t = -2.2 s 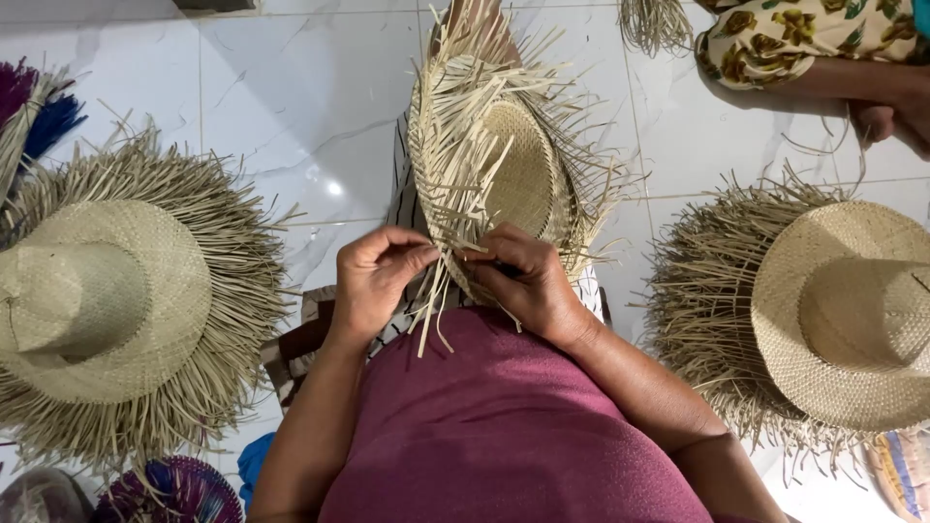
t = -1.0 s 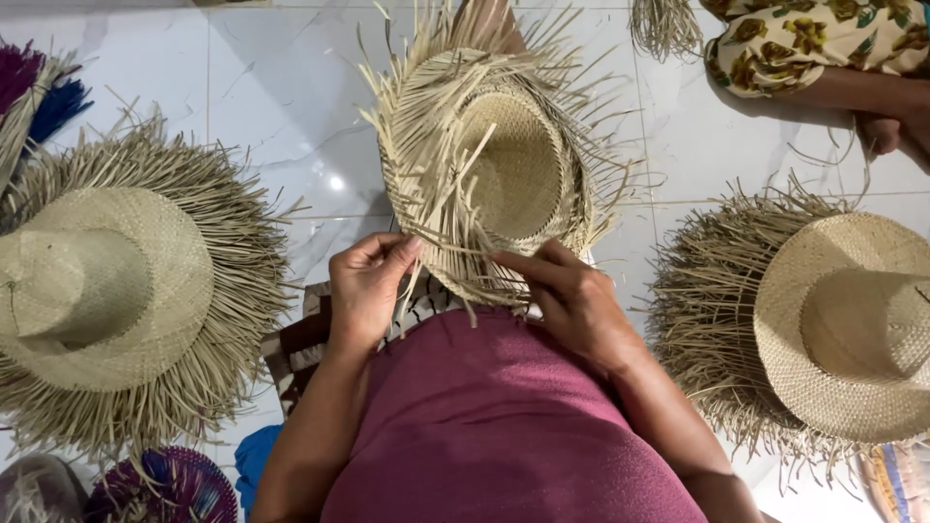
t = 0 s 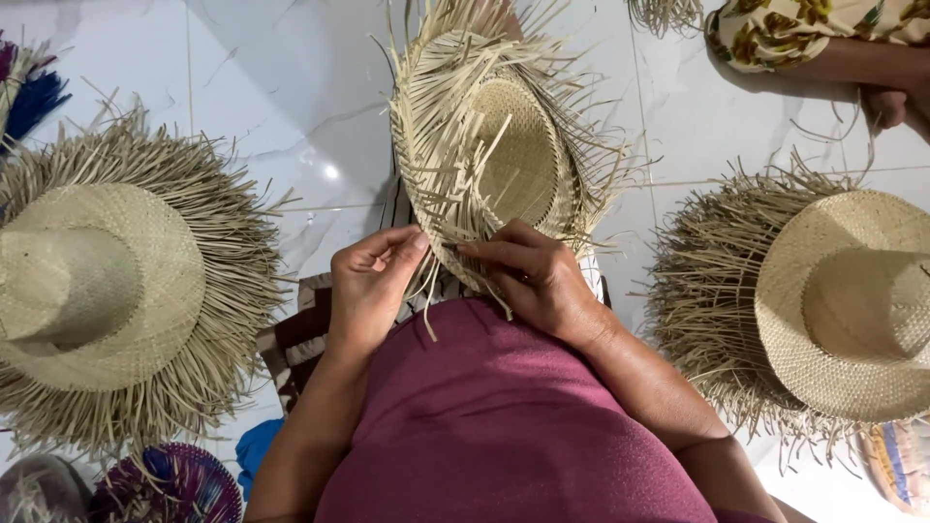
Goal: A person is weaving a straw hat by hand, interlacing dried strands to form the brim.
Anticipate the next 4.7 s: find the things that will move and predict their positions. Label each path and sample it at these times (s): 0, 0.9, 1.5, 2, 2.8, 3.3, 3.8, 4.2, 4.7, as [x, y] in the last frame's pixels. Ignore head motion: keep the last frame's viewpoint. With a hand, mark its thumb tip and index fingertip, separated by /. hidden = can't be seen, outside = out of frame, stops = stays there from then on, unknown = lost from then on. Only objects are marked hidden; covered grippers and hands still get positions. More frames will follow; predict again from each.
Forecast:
left hand: [424, 246]/[424, 230] [428, 252]/[420, 232] [434, 242]/[422, 222] [441, 242]/[431, 225] [434, 239]/[428, 226] [436, 247]/[428, 235] [433, 240]/[424, 227] [435, 236]/[424, 224] [434, 262]/[432, 245]
right hand: [491, 267]/[466, 252] [487, 268]/[467, 256] [491, 263]/[464, 252] [492, 264]/[469, 251] [492, 267]/[468, 253] [491, 269]/[470, 254] [487, 267]/[467, 252] [483, 263]/[465, 245] [481, 285]/[464, 272]

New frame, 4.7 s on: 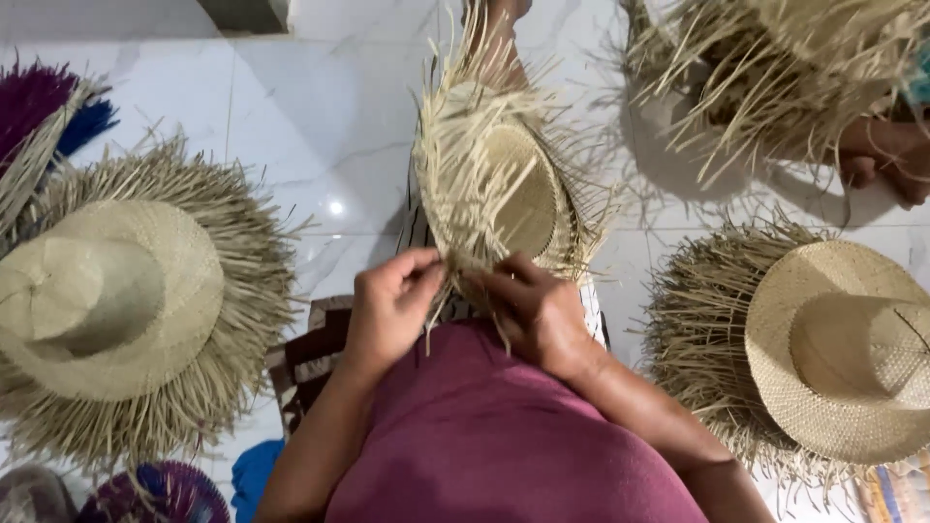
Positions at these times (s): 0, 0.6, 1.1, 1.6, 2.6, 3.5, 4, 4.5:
partly woven straw hat with loose strands: [498, 189] [502, 193] [504, 187] [509, 184] stops
left hand: [444, 274]/[443, 258] [458, 280]/[454, 266] [464, 264]/[454, 253] [464, 266]/[456, 250] [554, 419]/[583, 400] [546, 413]/[572, 394] [537, 401]/[563, 381] [451, 339]/[457, 331]
right hand: [487, 295]/[472, 283] [493, 285]/[484, 275] [491, 276]/[486, 271] [473, 279]/[481, 279] [474, 277]/[476, 270] [468, 279]/[469, 273] [466, 279]/[467, 272] [476, 274]/[477, 265]

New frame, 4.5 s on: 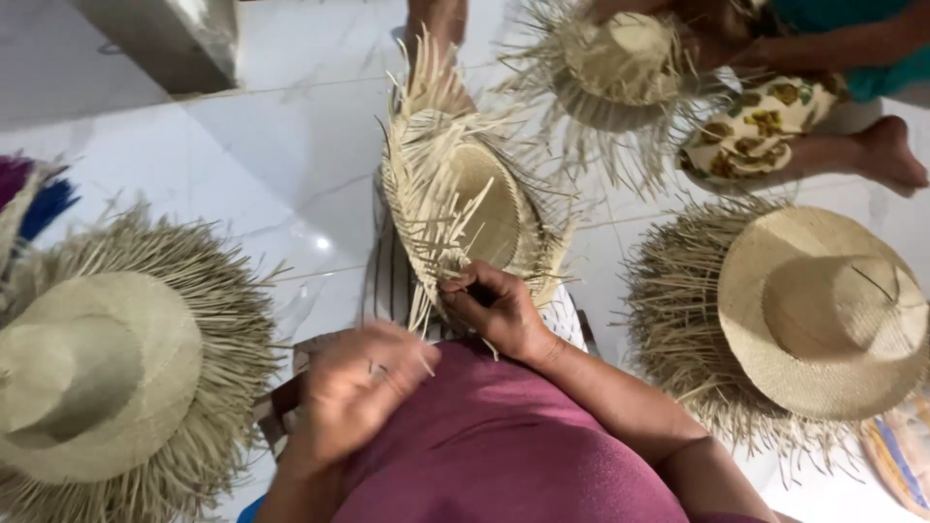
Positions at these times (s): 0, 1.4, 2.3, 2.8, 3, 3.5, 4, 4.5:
left hand: [421, 369]/[424, 361] [388, 290]/[397, 279] [398, 324]/[402, 317] [396, 303]/[399, 303] [404, 300]/[403, 299] [404, 297]/[403, 297] [405, 301]/[402, 301] [406, 304]/[399, 304]
right hand: [448, 301]/[447, 292] [436, 296]/[441, 292] [429, 307]/[426, 302] [428, 308]/[428, 299] [427, 309]/[427, 299] [429, 306]/[429, 298] [436, 314]/[433, 307] [438, 312]/[435, 307]

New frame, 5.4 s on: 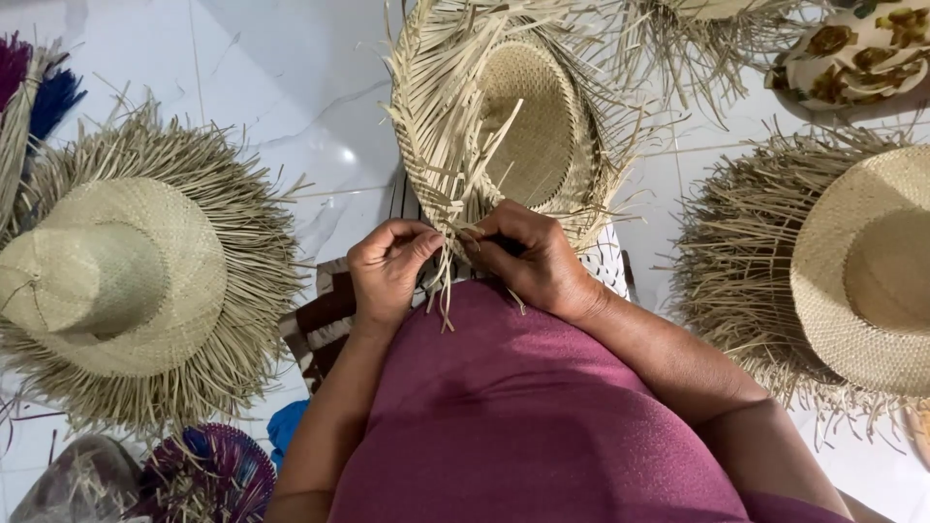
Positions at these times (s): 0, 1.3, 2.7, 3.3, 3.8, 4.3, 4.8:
left hand: [440, 236]/[429, 234] [392, 224]/[376, 213] [434, 237]/[430, 218] [444, 241]/[430, 216] [446, 228]/[442, 219] [445, 234]/[443, 223] [448, 242]/[445, 216]
right hand: [470, 247]/[468, 242] [473, 240]/[459, 234] [496, 260]/[471, 248] [495, 248]/[471, 236] [494, 249]/[470, 239] [495, 250]/[475, 235] [485, 246]/[473, 236]

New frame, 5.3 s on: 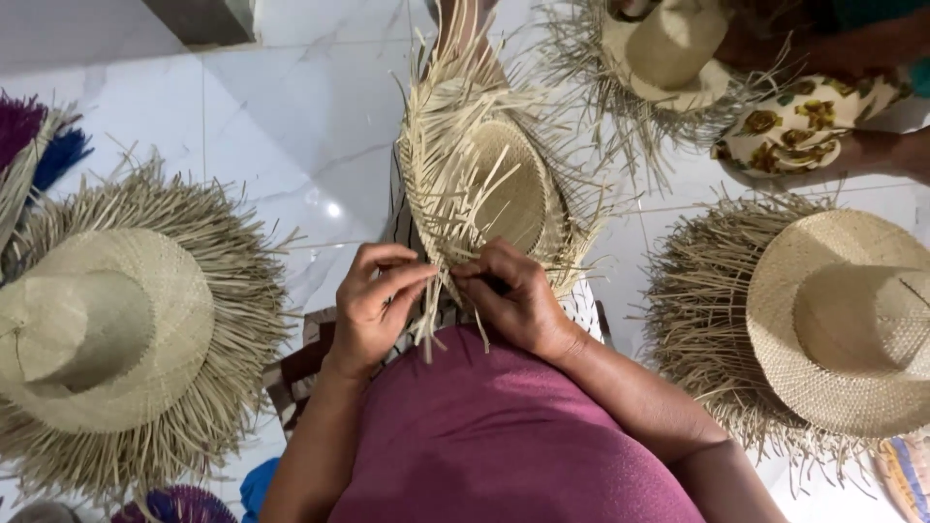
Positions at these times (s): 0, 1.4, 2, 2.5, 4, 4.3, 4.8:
left hand: [422, 275]/[435, 264] [418, 276]/[420, 272] [434, 274]/[426, 269] [442, 268]/[422, 262] [433, 278]/[426, 273] [438, 278]/[420, 266] [402, 248]/[384, 243]
right hand: [465, 283]/[463, 281] [459, 291]/[459, 286] [466, 286]/[463, 282] [463, 286]/[465, 284] [467, 284]/[466, 282] [466, 285]/[466, 283] [467, 276]/[448, 263]

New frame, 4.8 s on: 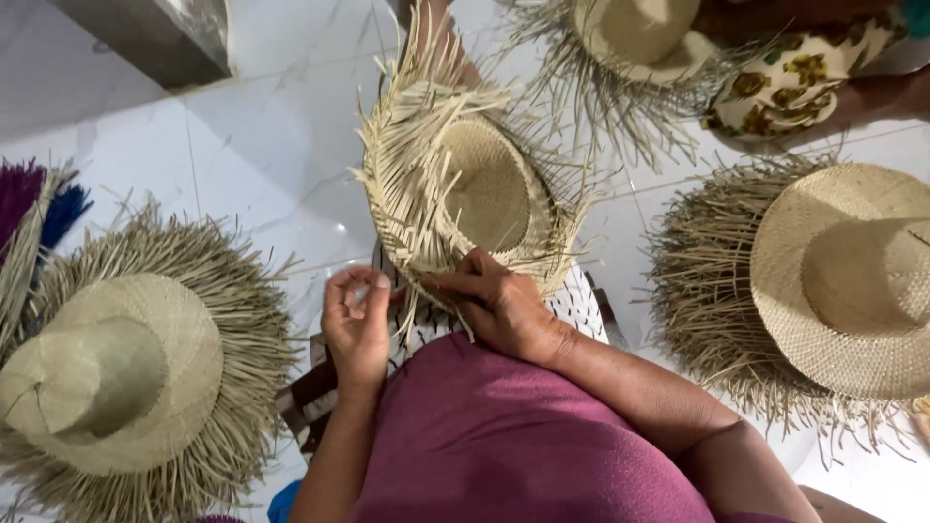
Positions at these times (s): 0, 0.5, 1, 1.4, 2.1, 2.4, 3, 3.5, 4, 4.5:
partly woven straw hat with loose strands: [468, 192] [461, 200] [463, 198] [470, 202] [460, 209] [460, 218] [455, 220] [458, 216] [462, 210] [464, 208]
left hand: [386, 275]/[369, 271] [414, 285]/[415, 293] [433, 299]/[431, 294] [437, 309]/[432, 298] [436, 296]/[422, 281] [430, 288]/[422, 277] [428, 303]/[422, 285] [424, 309]/[416, 280] [419, 302]/[424, 289] [405, 294]/[428, 290]
right hand: [452, 295]/[431, 285] [487, 302]/[448, 289] [528, 310]/[504, 299] [485, 308]/[462, 301] [484, 308]/[461, 299] [477, 301]/[454, 292] [470, 305]/[449, 300] [459, 300]/[453, 293] [469, 302]/[457, 293] [467, 294]/[460, 291]

